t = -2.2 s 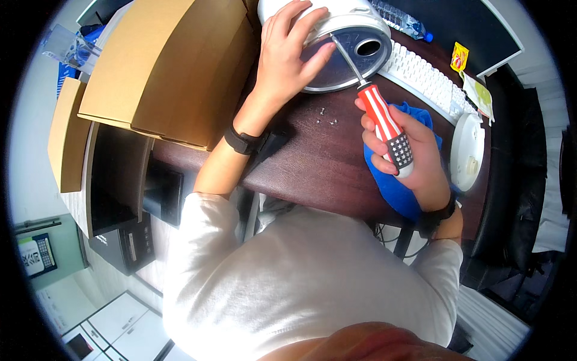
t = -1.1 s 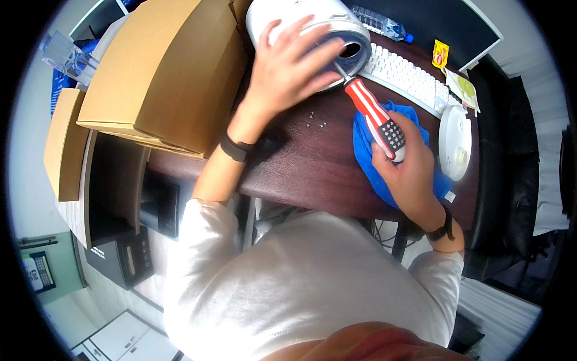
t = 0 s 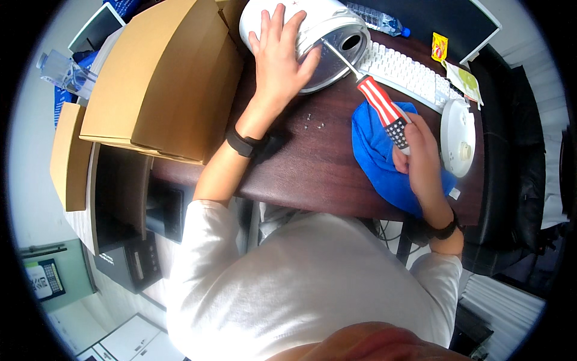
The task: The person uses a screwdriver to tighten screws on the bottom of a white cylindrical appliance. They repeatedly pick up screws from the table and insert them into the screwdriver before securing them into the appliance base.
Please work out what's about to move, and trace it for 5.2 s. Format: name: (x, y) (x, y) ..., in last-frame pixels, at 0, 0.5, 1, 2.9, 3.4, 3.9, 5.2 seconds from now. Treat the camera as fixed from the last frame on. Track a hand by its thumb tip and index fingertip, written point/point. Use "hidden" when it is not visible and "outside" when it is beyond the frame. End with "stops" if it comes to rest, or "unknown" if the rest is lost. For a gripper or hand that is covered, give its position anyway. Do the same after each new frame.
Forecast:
American flag pattern screwdriver: (374, 94) (391, 87) (389, 86) (359, 105) (361, 117) (359, 125) (387, 91)
white cylindrical appliance: (305, 38) (304, 33) (306, 36) (295, 38) (291, 40) (291, 40) (300, 33)
left hand: (319, 49)/(306, 14) (325, 48)/(309, 14) (335, 53)/(319, 18) (351, 87)/(360, 75) (364, 108)/(364, 95) (364, 108)/(361, 100) (325, 52)/(316, 16)
right hand: (406, 124)/(393, 121) (433, 105)/(414, 112) (431, 114)/(420, 129) (363, 144)/(382, 144) (378, 135)/(375, 154) (374, 132)/(364, 152) (411, 116)/(403, 112)

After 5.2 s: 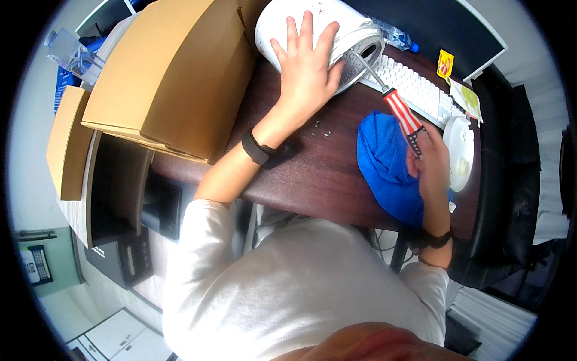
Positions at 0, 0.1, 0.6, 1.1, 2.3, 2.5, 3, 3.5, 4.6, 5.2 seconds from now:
right hand: (417, 131)/(409, 126) (421, 131)/(420, 126) (432, 128)/(414, 134) (428, 132)/(406, 142) (419, 141)/(409, 142) (423, 139)/(411, 139) (423, 138)/(413, 133) (428, 136)/(413, 144) (427, 137)/(412, 140) (423, 136)/(407, 136)

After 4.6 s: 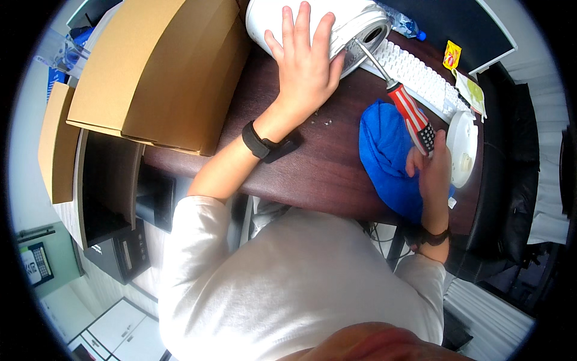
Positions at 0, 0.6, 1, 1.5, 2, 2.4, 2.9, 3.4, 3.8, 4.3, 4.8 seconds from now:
American flag pattern screwdriver: (402, 99) (401, 99) (406, 95) (405, 94) (402, 94) (394, 96) (398, 95) (395, 96) (403, 110) (390, 114) (389, 112)
right hand: (434, 133)/(418, 135) (431, 132)/(414, 130) (436, 134)/(425, 130) (426, 136)/(423, 124) (417, 135)/(425, 120) (403, 135)/(422, 121) (410, 132)/(414, 124) (403, 132)/(408, 116) (409, 139)/(415, 126) (397, 135)/(406, 131) (397, 135)/(406, 131)

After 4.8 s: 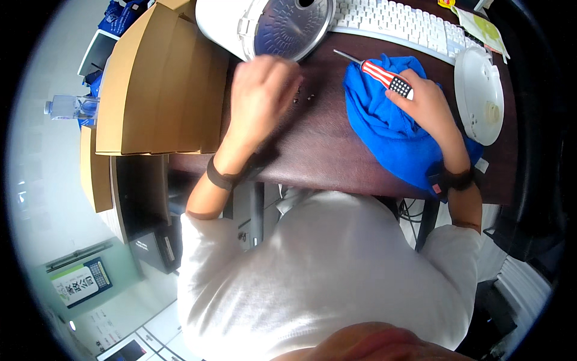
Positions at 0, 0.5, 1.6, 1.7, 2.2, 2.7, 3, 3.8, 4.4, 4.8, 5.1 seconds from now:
American flag pattern screwdriver: (374, 70) (373, 74) (382, 82) (383, 85) (386, 87) (379, 86) (382, 81) (375, 86) (388, 82) (385, 80) (382, 80)
left hand: (294, 82)/(290, 64) (309, 94)/(309, 89) (320, 57)/(323, 55) (318, 56)/(321, 54) (313, 57)/(319, 53) (310, 57)/(318, 52) (312, 61)/(320, 55) (305, 58)/(314, 53) (299, 70)/(294, 63) (262, 42)/(223, 17) (272, 44)/(227, 13)
right hand: (389, 94)/(402, 87) (389, 98)/(400, 87) (398, 106)/(402, 87) (401, 109)/(404, 90) (405, 111)/(406, 92) (400, 111)/(404, 91) (401, 108)/(403, 90) (396, 110)/(399, 92) (407, 108)/(404, 88) stops

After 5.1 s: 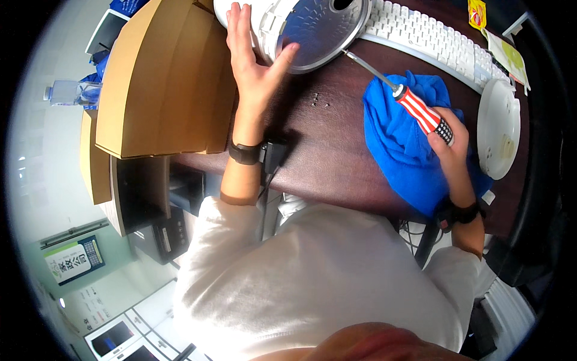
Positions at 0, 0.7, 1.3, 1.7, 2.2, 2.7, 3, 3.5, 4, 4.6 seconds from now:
American flag pattern screwdriver: (408, 100) (401, 102) (365, 105) (354, 101) (354, 102) (354, 102) (352, 103) (351, 104) (350, 102) (363, 102)
white cylindrical appliance: (292, 23) (290, 27) (290, 30) (288, 34) (289, 35) (288, 37) (287, 39) (292, 31) (290, 31) (287, 31)
small metal screw: (344, 51) (336, 58) (300, 74) (297, 72) hidden hidden hidden hidden hidden hidden
left hand: (295, 45)/(248, 5) (289, 43)/(243, 5) (284, 42)/(244, 5) (287, 44)/(248, 7) (291, 43)/(250, 8) (293, 43)/(250, 8) (291, 42)/(250, 7) (293, 47)/(252, 3) (299, 34)/outside (304, 35)/outside
right hand: (427, 134)/(428, 110) (422, 135)/(424, 113) (388, 135)/(394, 116) (374, 128)/(382, 112) (375, 131)/(383, 114) (374, 132)/(382, 114) (372, 133)/(380, 114) (368, 134)/(379, 113) (369, 133)/(378, 115) (392, 117)/(390, 122)

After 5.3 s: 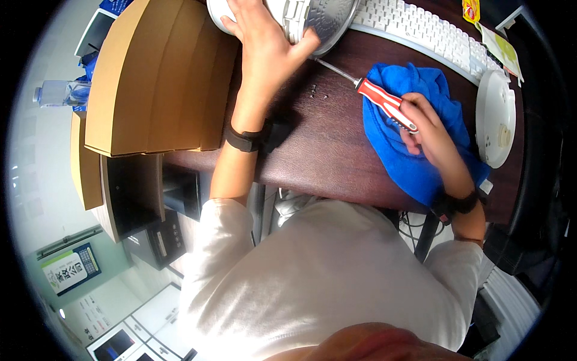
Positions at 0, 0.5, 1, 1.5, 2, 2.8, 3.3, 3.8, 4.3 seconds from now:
American flag pattern screwdriver: (371, 91) (374, 87) (373, 87) (370, 88) (366, 89) (360, 95) (362, 83) (353, 72) (369, 84)
white cylindrical appliance: (285, 18) (285, 19) (284, 16) (286, 18) (285, 17) (283, 17) (286, 8) outside (318, 3)
left hand: (309, 31)/outside (313, 33)/outside (311, 34)/outside (309, 35)/outside (305, 34)/outside (303, 31)/outside (302, 10)/outside outside outside
right hand: (404, 101)/(398, 110) (411, 102)/(407, 109) (413, 103)/(408, 111) (409, 107)/(409, 105) (400, 113)/(408, 108) (389, 127)/(395, 119) (384, 118)/(399, 101) (379, 109)/(393, 94) (398, 123)/(406, 115)

